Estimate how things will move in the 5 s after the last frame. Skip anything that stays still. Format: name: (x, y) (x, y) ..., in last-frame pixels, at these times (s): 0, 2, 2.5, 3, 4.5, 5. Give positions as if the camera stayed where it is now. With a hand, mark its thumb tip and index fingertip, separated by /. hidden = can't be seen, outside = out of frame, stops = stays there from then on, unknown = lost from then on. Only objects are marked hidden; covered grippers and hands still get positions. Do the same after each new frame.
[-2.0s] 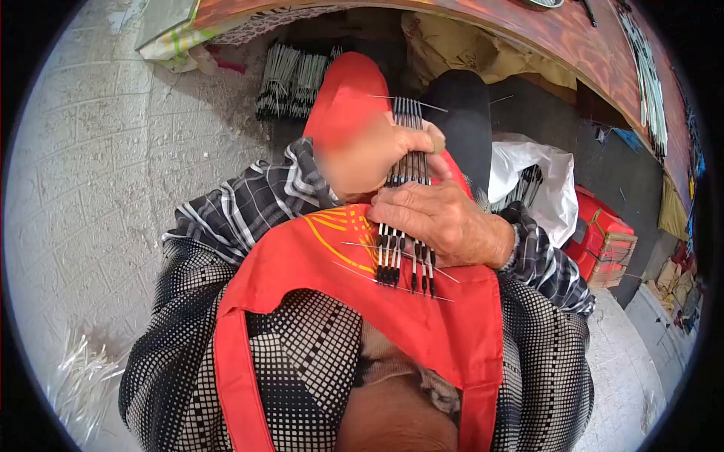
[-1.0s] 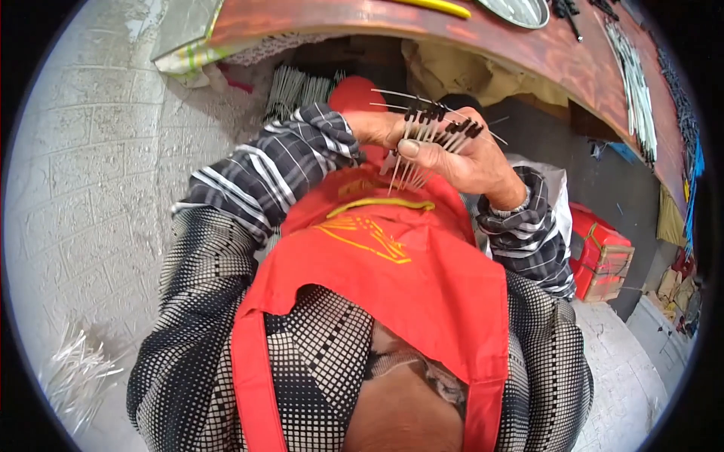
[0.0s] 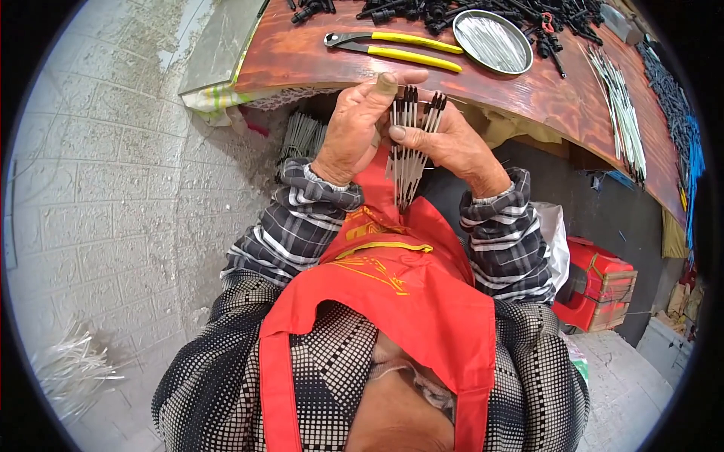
bundle of white umbrella ribs with black tips: (411, 149) (394, 159) (394, 157) (394, 149) (403, 138) (401, 142)
right hand: (394, 130)/(390, 114) (379, 144)/(385, 151) (378, 145)/(381, 150) (381, 130)/(381, 132) (393, 124)/(390, 125) (384, 124)/(388, 131)

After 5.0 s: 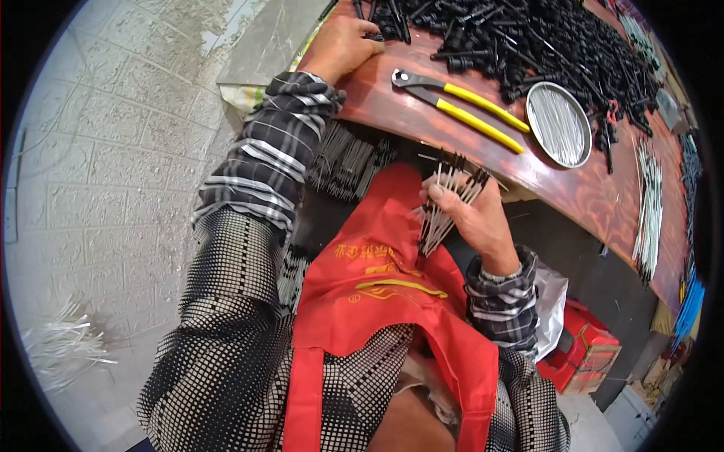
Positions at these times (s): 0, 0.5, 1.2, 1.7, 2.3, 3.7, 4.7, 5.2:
black plastic umbrella runner: hidden hidden (373, 63) (417, 145) (417, 142) (434, 137) (424, 137) (421, 145)
left hand: (379, 45)/(374, 34) (372, 66)/(378, 55) (377, 70)/(376, 58) (396, 129)/(418, 123) (394, 124)/(426, 116) (443, 168)/(455, 125) (428, 152)/(423, 121) (415, 155)/(422, 128)
right hand: (434, 188)/(434, 192) (431, 199)/(432, 191) (426, 197)/(426, 193) (425, 197)/(424, 192) (425, 196)/(425, 190) (429, 189)/(428, 183) (423, 186)/(421, 180) (425, 183)/(421, 177)

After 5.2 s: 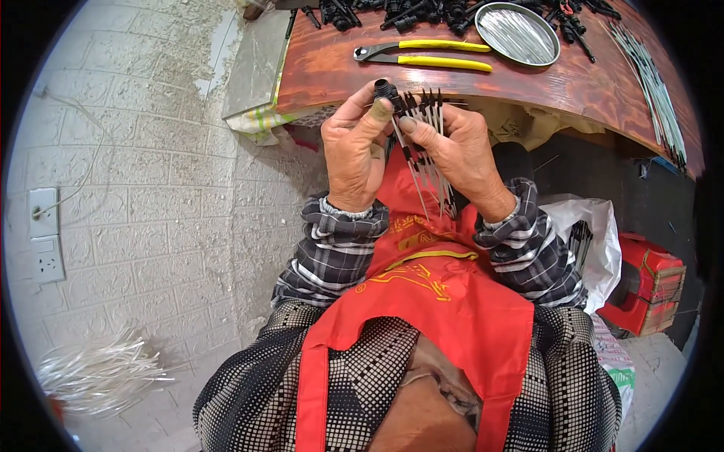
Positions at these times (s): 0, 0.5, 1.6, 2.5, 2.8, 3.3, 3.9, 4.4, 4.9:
bundle of white umbrella ribs with black tips: (428, 154) (424, 154) (428, 158) (425, 164) (423, 166) (430, 165) (420, 170) (414, 168) (411, 165)
black plastic umbrella runner: (387, 93) (381, 97) (400, 95) (389, 110) (388, 112) (394, 109) (386, 116) (380, 117) (367, 117)
left hand: (382, 101)/(385, 80) (378, 105)/(378, 87) (399, 103)/(399, 84) (383, 123)/(390, 94) (376, 124)/(386, 97) (380, 118)/(397, 95) (367, 126)/(385, 100) (357, 124)/(375, 101) (344, 124)/(363, 96)
right hand: (405, 123)/(404, 123) (403, 124)/(412, 123) (410, 131)/(422, 126) (410, 140)/(413, 142) (411, 137)/(415, 147) (412, 135)/(420, 149) (409, 141)/(415, 161) (405, 140)/(409, 157) (397, 135)/(399, 143)

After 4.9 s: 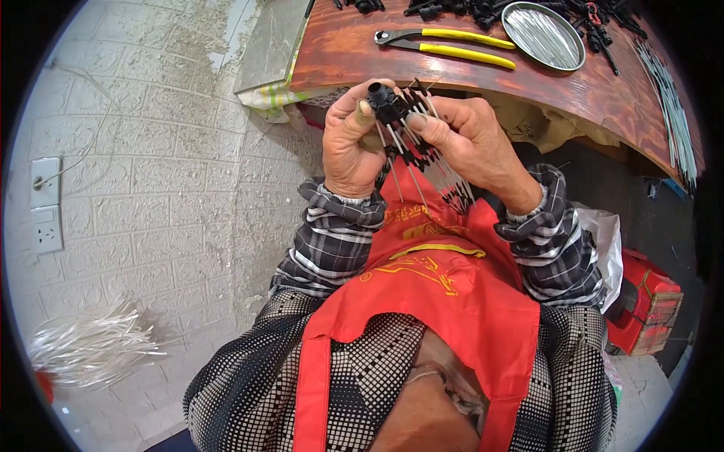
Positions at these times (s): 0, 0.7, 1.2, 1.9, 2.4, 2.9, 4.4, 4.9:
bundle of white umbrella ribs with black tips: (424, 154) (429, 155) (427, 159) (433, 157) (455, 140) (434, 145) (442, 139) (426, 147)
black plastic umbrella runner: (384, 101) (388, 108) (386, 108) (400, 103) (431, 67) (404, 68) (418, 63) (395, 75)
left hand: (359, 105)/(380, 79) (364, 108)/(402, 93) (359, 111)/(404, 99) (373, 103)/(388, 71) (406, 68)/(417, 50) (407, 73)/(406, 59) (411, 65)/(424, 51) (401, 81)/(406, 63)
right hand: (413, 122)/(414, 130) (418, 130)/(424, 138) (416, 128)/(417, 135) (424, 130)/(427, 139) (444, 103)/(441, 115) (422, 101)/(424, 106) (433, 99)/(439, 107) (417, 116)/(420, 107)

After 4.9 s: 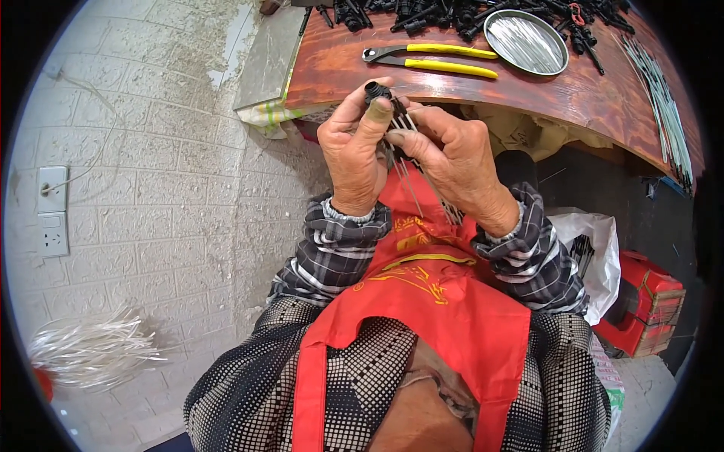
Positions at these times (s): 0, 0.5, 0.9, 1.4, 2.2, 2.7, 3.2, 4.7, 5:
bundle of white umbrella ribs with black tips: (409, 160) (411, 157) (419, 160) (420, 162) (406, 165) (405, 159) (419, 169) (430, 184) (395, 183)
black plastic umbrella runner: (378, 93) (380, 94) (384, 93) (393, 103) (377, 104) (381, 105) (387, 112) (407, 148) (369, 148)
left hand: (383, 98)/(389, 80) (380, 101)/(393, 82) (377, 100)/(393, 83) (389, 106)/(410, 87) (378, 108)/(394, 97) (379, 111)/(396, 99) (384, 114)/(408, 106) (381, 164)/(431, 103) (351, 164)/(389, 96)
right hand: (401, 131)/(405, 122) (410, 125)/(414, 116) (408, 126)/(409, 116) (412, 136)/(419, 129) (401, 142)/(412, 145) (408, 135)/(412, 130) (413, 144)/(426, 146) (432, 182)/(410, 148) (426, 84)/(422, 57)

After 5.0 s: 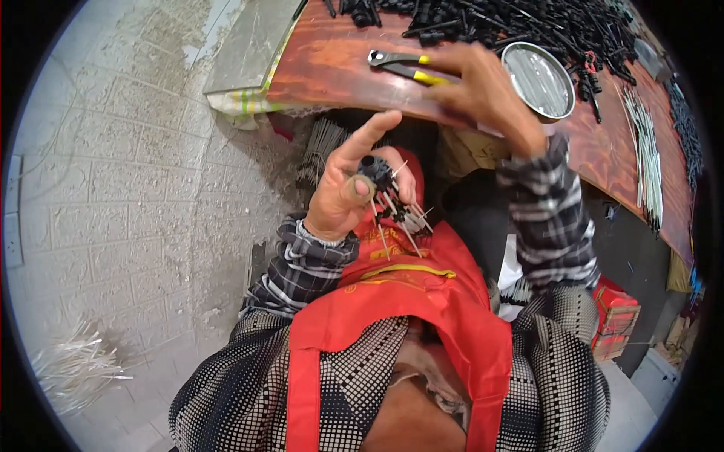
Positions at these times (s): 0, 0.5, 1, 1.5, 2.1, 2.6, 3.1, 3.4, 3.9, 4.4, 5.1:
bundle of white umbrella ribs with black tips: (398, 212) (382, 212) (410, 235) (407, 227) (407, 232) (411, 232) (407, 258) (405, 253) (413, 265) (406, 258) (414, 259)
black plastic umbrella runner: (374, 171) (365, 166) (380, 170) (395, 175) (395, 177) (403, 178) (405, 208) (397, 200) (410, 217) (404, 206) (406, 208)
yellow-handled pliers: (430, 69) (471, 129) (444, 197) (507, 194) (498, 182) (500, 182) (505, 199) (493, 207) (496, 243) (497, 222) (497, 229)
left hand: (359, 191)/(399, 112) (353, 187)/(391, 112) (412, 215)/(429, 126) (395, 198)/(419, 122) (397, 200)/(427, 138) (404, 202)/(436, 148) (431, 250)/(448, 180) (444, 233)/(443, 173) (447, 253)/(453, 189) (444, 245)/(445, 188) (443, 252)/(453, 192)
right hand: (429, 102)/(429, 71) (451, 152)/(439, 132) (451, 192)/(441, 179) (511, 202)/(491, 155) (518, 183)/(482, 123) (516, 181)/(485, 126) (513, 210)/(489, 174) (514, 236)/(481, 187) (512, 232)/(486, 186) (512, 251)/(498, 198) (515, 269)/(489, 215)

